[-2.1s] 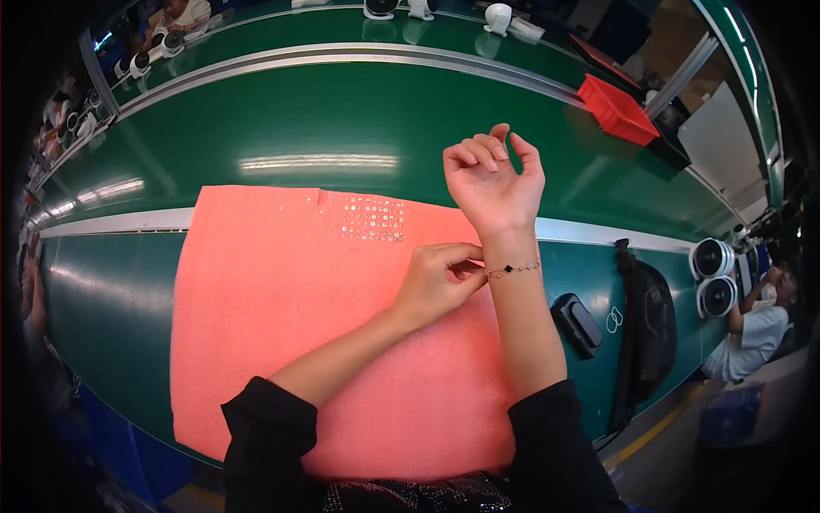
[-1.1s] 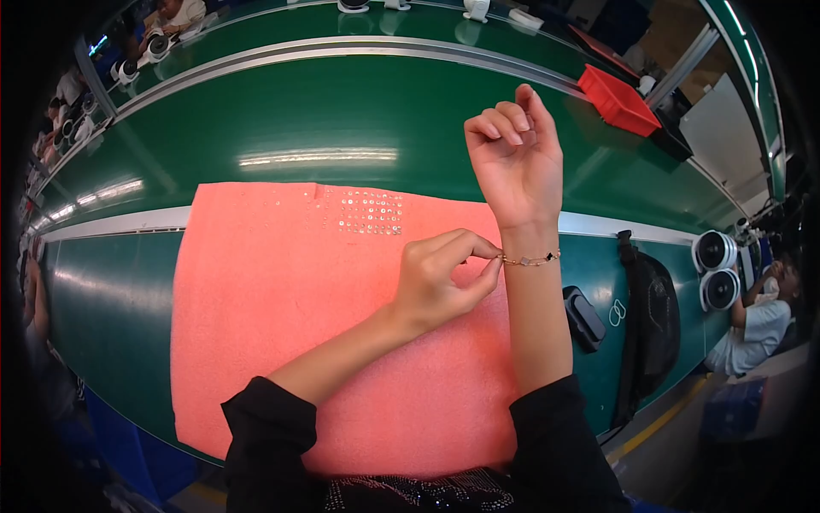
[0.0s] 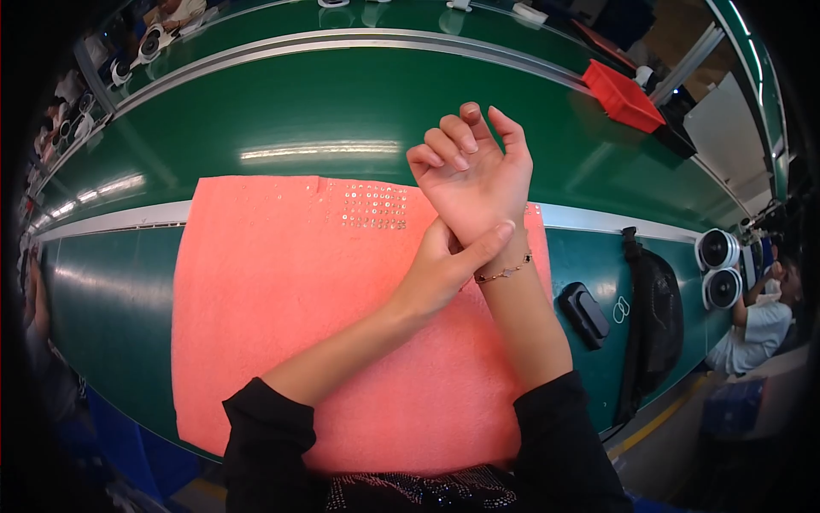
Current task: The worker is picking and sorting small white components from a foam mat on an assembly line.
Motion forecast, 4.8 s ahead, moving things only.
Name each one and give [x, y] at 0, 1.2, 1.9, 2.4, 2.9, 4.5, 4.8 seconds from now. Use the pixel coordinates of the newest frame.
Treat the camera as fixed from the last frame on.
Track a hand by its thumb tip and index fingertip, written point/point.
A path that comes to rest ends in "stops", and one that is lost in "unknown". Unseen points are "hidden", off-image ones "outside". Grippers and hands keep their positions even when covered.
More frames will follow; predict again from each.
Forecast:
left hand: [498, 224]/[493, 210] [527, 282]/[511, 217] [521, 254]/[505, 228] [452, 195]/[487, 225] [451, 193]/[487, 225] unknown
right hand: [502, 109]/[482, 115] [504, 113]/[494, 126] [500, 112]/[491, 126] [493, 117]/[486, 132] [491, 117]/[483, 133] unknown

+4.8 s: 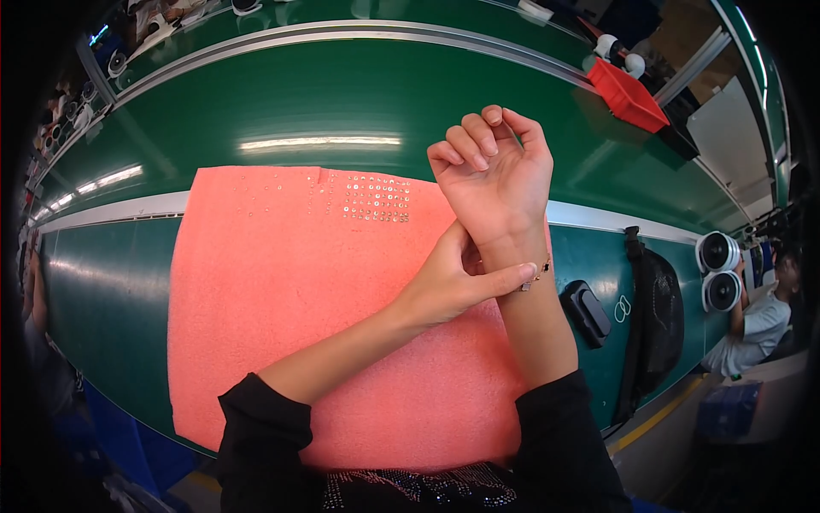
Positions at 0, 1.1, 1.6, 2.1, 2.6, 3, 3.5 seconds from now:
left hand: [532, 274]/[518, 221] [460, 192]/[496, 221] [524, 261]/[506, 218] [531, 290]/[513, 223] [505, 245]/[494, 245] [441, 187]/[473, 238] [436, 187]/[462, 243]

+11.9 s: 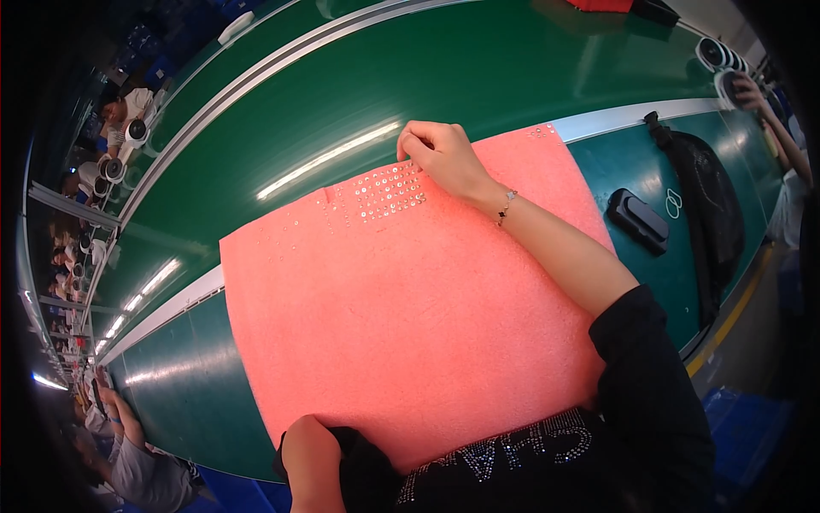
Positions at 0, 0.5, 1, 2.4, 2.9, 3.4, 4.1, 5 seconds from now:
right hand: [407, 140]/[409, 158] [406, 140]/[409, 158] [405, 138]/[407, 156] [415, 160]/[403, 160] [398, 172]/[397, 165] [397, 171]/[399, 163] stops

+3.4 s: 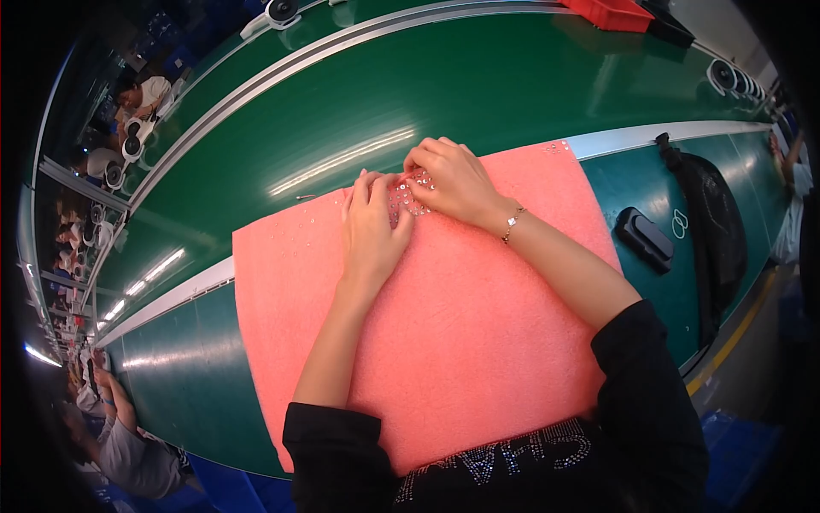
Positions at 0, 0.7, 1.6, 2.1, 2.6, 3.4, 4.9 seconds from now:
right hand: [412, 180]/[415, 172] [409, 183]/[412, 172] [406, 181]/[410, 172] [404, 182]/[411, 176] [406, 189]/[415, 183] [404, 192]/[415, 184] [397, 200]/[404, 190]

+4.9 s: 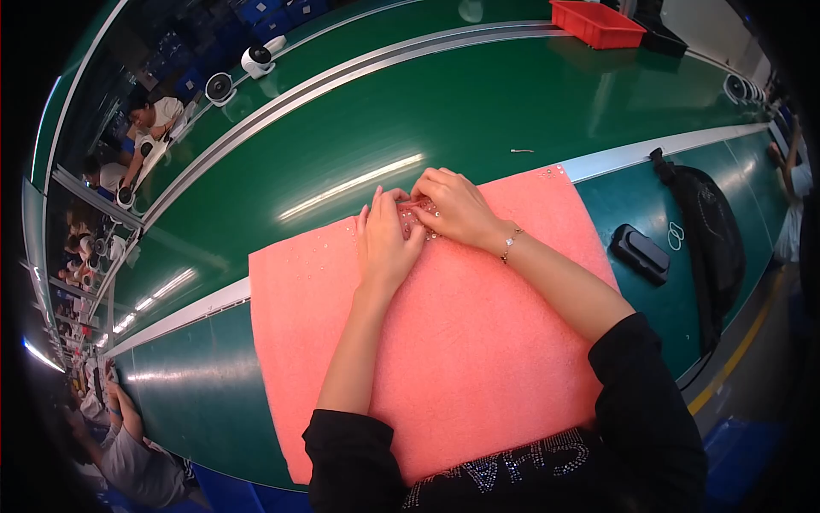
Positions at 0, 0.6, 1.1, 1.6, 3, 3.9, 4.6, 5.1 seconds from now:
left hand: [416, 222]/[402, 196] [412, 224]/[403, 205] [411, 225]/[400, 203] [397, 220]/[394, 206] [394, 224]/[390, 219] [389, 226]/[380, 220] [388, 232]/[377, 226] [384, 233]/[375, 227]
right hand: [416, 209]/[422, 200] [413, 212]/[418, 203] [413, 212]/[416, 198] [404, 216]/[414, 208] [400, 210]/[407, 211] [395, 216]/[402, 216] [391, 221]/[397, 221] unknown

